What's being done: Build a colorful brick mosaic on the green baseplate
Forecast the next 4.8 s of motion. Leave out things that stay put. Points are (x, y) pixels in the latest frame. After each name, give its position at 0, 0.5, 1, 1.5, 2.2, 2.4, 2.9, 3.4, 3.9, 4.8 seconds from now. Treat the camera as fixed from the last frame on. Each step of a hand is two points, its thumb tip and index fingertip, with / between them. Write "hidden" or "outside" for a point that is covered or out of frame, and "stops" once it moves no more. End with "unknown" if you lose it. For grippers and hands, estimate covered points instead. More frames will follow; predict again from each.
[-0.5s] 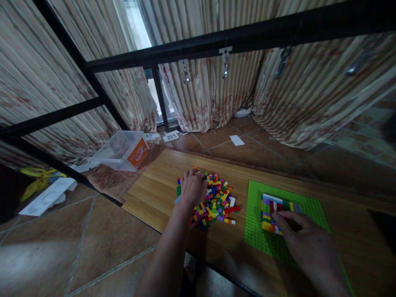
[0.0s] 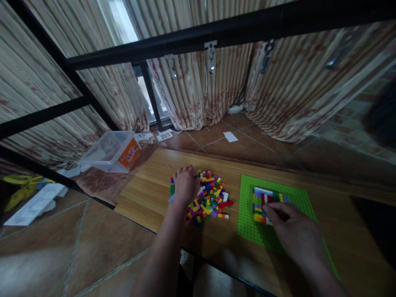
small purple brick: hidden (216, 181) (238, 192) (240, 195) hidden hidden hidden hidden hidden hidden
small yellow brick: hidden (218, 179) (243, 194) (245, 197) (234, 211) hidden hidden hidden hidden hidden
left hand: (195, 178)/(198, 175) (219, 174)/(215, 172) (239, 189)/(236, 187) (242, 195)/(239, 198) (234, 191)/(231, 192) (236, 193)/(234, 191) (262, 206)/(260, 217) (250, 208)/(252, 220) (254, 215)/(258, 223) (255, 216)/(259, 223)
right hand: (267, 206)/(266, 210) (255, 201)/(251, 202) (240, 199)/(239, 195) (239, 197)/(239, 200) (235, 214)/(229, 208) (237, 210)/(231, 202) (265, 215)/(260, 211) (262, 218)/(260, 218) (266, 215)/(263, 218) (266, 212)/(263, 216)

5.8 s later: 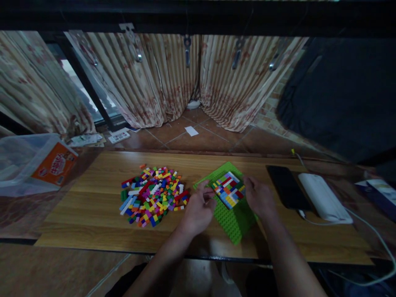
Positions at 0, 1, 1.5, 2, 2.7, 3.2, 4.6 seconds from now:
green baseplate with brick mosaic: (229, 196) (224, 202) (220, 202) stops
long red brick: (183, 195) (183, 195) (182, 196) (189, 186) (219, 173) (215, 179) (213, 180)
left hand: (213, 200)/(212, 183) (171, 188)/(178, 184) (176, 201)/(183, 194) (183, 190)/(190, 177) (212, 176)/(222, 164) (204, 176)/(211, 169) (207, 178)/(211, 173)
right hand: (247, 178)/(241, 182) (237, 179)/(235, 183) (235, 180)/(235, 183) (227, 177)/(224, 177) (225, 175)/(220, 171) (221, 178)/(217, 180) (220, 179)/(215, 181)

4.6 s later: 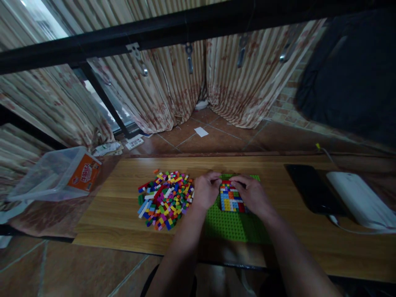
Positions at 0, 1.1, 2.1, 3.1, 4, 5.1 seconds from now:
long white brick: hidden hidden hidden (201, 183) (200, 182) (197, 191)
small lime green brick: hidden hidden hidden (198, 187) (207, 190) hidden
left hand: (220, 181)/(224, 176) (145, 195)/(147, 190) (149, 202)/(151, 201) (200, 187)/(200, 198) (200, 183)/(204, 193) (194, 191)/(194, 203)
right hand: (234, 182)/(228, 183) (234, 184)/(233, 182) (233, 186)/(233, 184) (218, 184)/(216, 181) (207, 183)/(207, 189) (201, 194)/(196, 189)

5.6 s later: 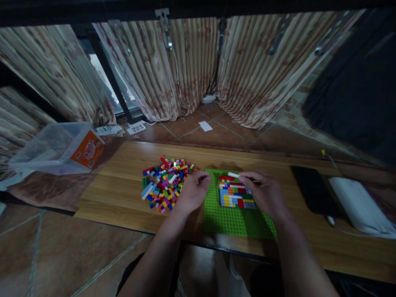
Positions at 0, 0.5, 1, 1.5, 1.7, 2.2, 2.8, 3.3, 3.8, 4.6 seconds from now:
long white brick: (234, 175) (226, 180) stops
dark green brick: hidden hidden hidden hidden hidden hidden hidden hidden (200, 172) (228, 182)
left hand: (210, 178)/(213, 181) (216, 183)/(220, 174) (217, 191)/(220, 177) (215, 193)/(220, 178) (217, 192)/(219, 178) (196, 180)/(201, 170) (146, 177)/(146, 177) (145, 183)/(144, 185) (197, 175)/(200, 171) (221, 183)/(226, 183)
right hand: (241, 177)/(238, 177) (231, 179)/(231, 180) (230, 179)/(230, 175) (229, 179)/(230, 178) (231, 179)/(232, 176) (235, 177)/(235, 177) (234, 177)/(235, 179) (235, 176)/(234, 178) (249, 168)/(244, 167) (238, 178)/(233, 176)

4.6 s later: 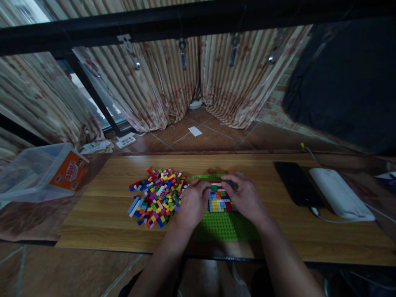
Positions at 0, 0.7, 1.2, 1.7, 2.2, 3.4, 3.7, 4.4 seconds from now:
left hand: (208, 189)/(213, 188) (203, 191)/(208, 182) (206, 187)/(210, 186) (207, 186)/(210, 180) (207, 185)/(213, 183) (141, 178)/(143, 173) (146, 180)/(148, 171) (147, 178)/(151, 172)
right hand: (224, 182)/(219, 180) (216, 188)/(215, 182) (216, 187)/(216, 181) (216, 188)/(215, 181) (215, 187)/(215, 181) (212, 203)/(213, 182) (216, 200)/(217, 181) (218, 192)/(218, 177)

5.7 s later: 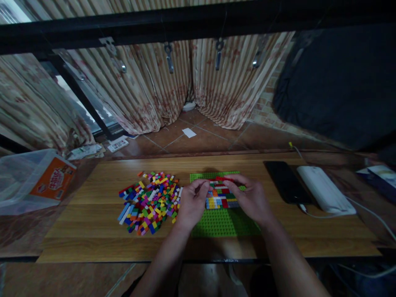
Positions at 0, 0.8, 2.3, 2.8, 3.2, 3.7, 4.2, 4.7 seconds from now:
left hand: (209, 183)/(212, 185) (205, 188)/(206, 183) (221, 191)/(219, 178) (221, 191)/(219, 178) (221, 190)/(219, 178) (207, 181)/(203, 166) (168, 171)/(167, 164) (131, 178)/(129, 171)
right hand: (226, 182)/(223, 179) (231, 179)/(226, 178) (235, 172)/(231, 168) (230, 175)/(226, 180) (229, 176)/(226, 179) (241, 169)/(235, 172) (230, 170)/(227, 173) (186, 195)/(182, 193)

